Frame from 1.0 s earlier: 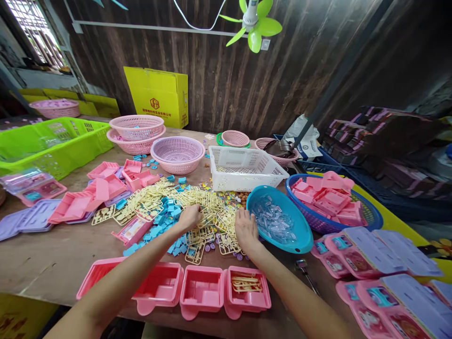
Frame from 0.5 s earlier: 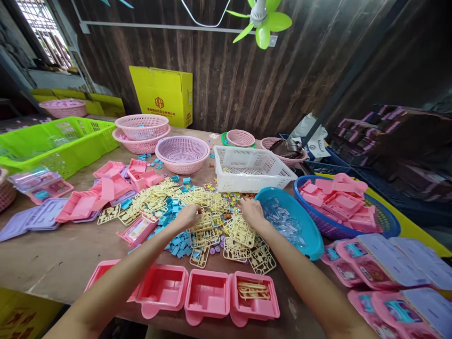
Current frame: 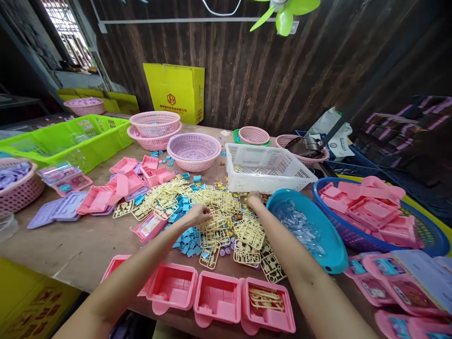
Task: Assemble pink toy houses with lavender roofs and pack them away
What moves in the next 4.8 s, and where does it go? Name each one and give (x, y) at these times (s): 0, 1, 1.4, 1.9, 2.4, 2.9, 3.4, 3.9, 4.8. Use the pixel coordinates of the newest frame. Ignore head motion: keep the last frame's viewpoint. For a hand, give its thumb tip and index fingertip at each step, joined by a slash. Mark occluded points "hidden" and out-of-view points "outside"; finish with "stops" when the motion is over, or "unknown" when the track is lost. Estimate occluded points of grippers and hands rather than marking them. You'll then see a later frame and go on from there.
bunch of cream plastic sprues: hidden (241, 233) (233, 226) (211, 228) (210, 228) (201, 234) (208, 247) (217, 256) (218, 278)
left hand: (212, 217)/(209, 222) (227, 229)/(224, 235) (232, 217)/(231, 228) (203, 222)/(202, 223) (161, 205)/(166, 207) (153, 222)/(150, 221) (149, 221)/(143, 224) (190, 250)/(185, 240) (213, 302)/(215, 263)

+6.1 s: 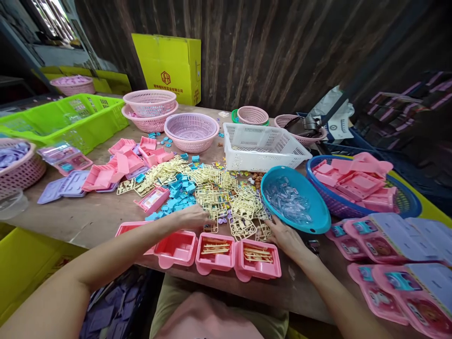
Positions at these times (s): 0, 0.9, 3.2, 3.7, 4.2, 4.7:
bunch of cream plastic sprues: hidden hidden hidden (204, 191) (203, 194) (195, 191)
left hand: (204, 223)/(216, 225) (210, 204)/(214, 203) (173, 177)/(176, 174) (152, 168)/(152, 167) (155, 175)/(156, 176) (150, 166)/(153, 170)
right hand: (271, 236)/(264, 224) (255, 214)/(254, 217) unknown

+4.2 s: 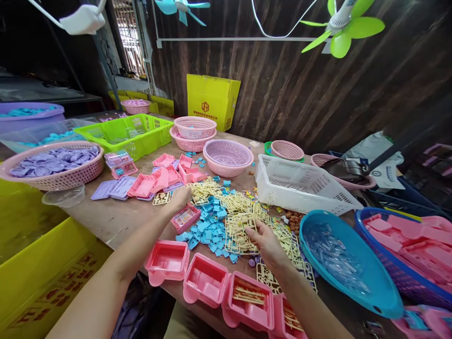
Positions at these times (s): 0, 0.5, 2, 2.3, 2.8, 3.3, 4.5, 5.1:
bunch of cream plastic sprues: (244, 227) (235, 222) (251, 236) (250, 240) (252, 244) (218, 252) (207, 273) (208, 276)
small clear packet: hidden hidden hidden hidden (177, 210) (206, 239) hidden hidden
left hand: (190, 193)/(189, 193) (189, 185)/(190, 188) (189, 208)/(182, 207) (186, 217)/(181, 216) (180, 209)/(178, 209) (212, 246)/(214, 235) (205, 278)/(206, 249) (256, 245)/(254, 233)
right hand: (244, 226)/(242, 222) (233, 222)/(232, 222) (255, 239)/(255, 242) (253, 243)/(251, 243) (256, 247)/(255, 249) (223, 253)/(217, 241) (225, 269)/(220, 253) (302, 283)/(305, 269)

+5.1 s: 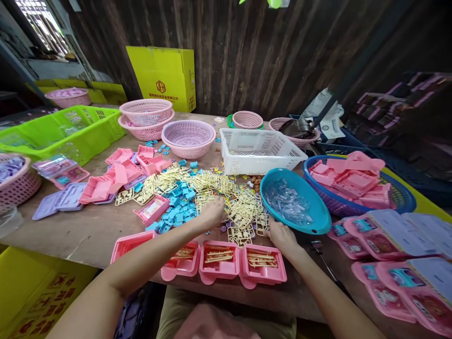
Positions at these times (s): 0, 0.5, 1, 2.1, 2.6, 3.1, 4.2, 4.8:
bunch of cream plastic sprues: hidden hidden (234, 211) (206, 190) (251, 207) (269, 207) (189, 223) (177, 215)
left hand: (225, 213)/(223, 204) (221, 206)/(218, 204) (229, 214)/(229, 214) (198, 175)/(196, 185) unknown
right hand: (267, 231)/(269, 219) (264, 230)/(264, 218) (244, 217)/(237, 219) (217, 193)/(210, 193) (260, 211)/(254, 191) (275, 207)/(273, 200) (194, 226)/(193, 229) (180, 216)/(179, 217)

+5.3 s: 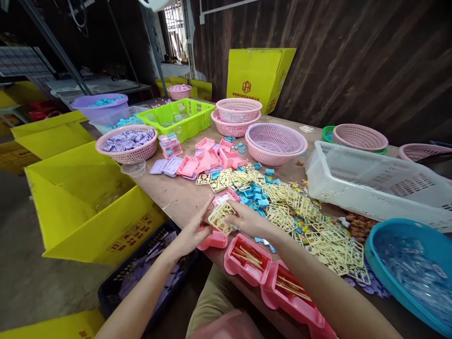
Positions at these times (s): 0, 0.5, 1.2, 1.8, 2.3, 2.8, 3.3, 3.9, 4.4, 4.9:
pink toy house shell: (247, 259) (247, 259) (247, 259) (247, 259) (247, 259) (247, 259) (247, 259) (247, 260) (247, 257) (259, 261)
pink toy house shell: (323, 329) (323, 329) (323, 329) (323, 329) (323, 329) (323, 329) (323, 329) (323, 329) (343, 335) outside
bunch of cream plastic sprues: (222, 218) (217, 220) (211, 224) (214, 223) (217, 226) (213, 223) (218, 225) stops
left hand: (213, 229)/(215, 198) (204, 228)/(198, 208) (202, 230)/(207, 210) (205, 224)/(211, 215) (207, 225)/(216, 217) (208, 223)/(215, 214) (215, 218)/(220, 217) (264, 277)/(271, 250) (267, 280)/(277, 258) (271, 285)/(284, 258)
right hand: (224, 218)/(222, 216) (209, 222)/(200, 214) (216, 221)/(210, 217) (225, 220)/(218, 220) (227, 223)/(219, 220) (223, 225)/(217, 225) (239, 226)/(235, 225) outside (341, 337)/(375, 325) outside

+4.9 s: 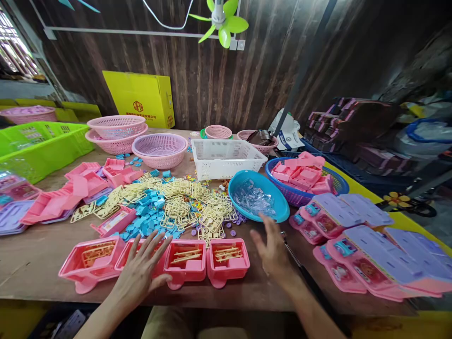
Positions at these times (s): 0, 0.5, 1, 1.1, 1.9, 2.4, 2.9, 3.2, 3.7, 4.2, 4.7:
handful of clear plastic pieces: hidden hidden (263, 199) (264, 198) (261, 213) (277, 246) (271, 253) (274, 255) (274, 255) (267, 261) (261, 256)
left hand: (171, 270)/(173, 237) (212, 277)/(222, 256) (214, 266)/(223, 244) (221, 257)/(227, 234) (253, 194)/(263, 201) (276, 248)/(280, 237) (263, 243)/(265, 236) (267, 245)/(275, 246) (254, 235)/(248, 211) (237, 247)/(241, 240) (236, 251)/(240, 242)
right hand: (254, 228)/(257, 210) (255, 211)/(251, 204) (262, 195)/(260, 189) (264, 195)/(263, 189) (266, 213)/(265, 208) (282, 245)/(278, 236) (276, 254)/(273, 241) (287, 252)/(281, 242) (288, 253)/(284, 250) (263, 257)/(260, 261) (255, 251)/(253, 252)

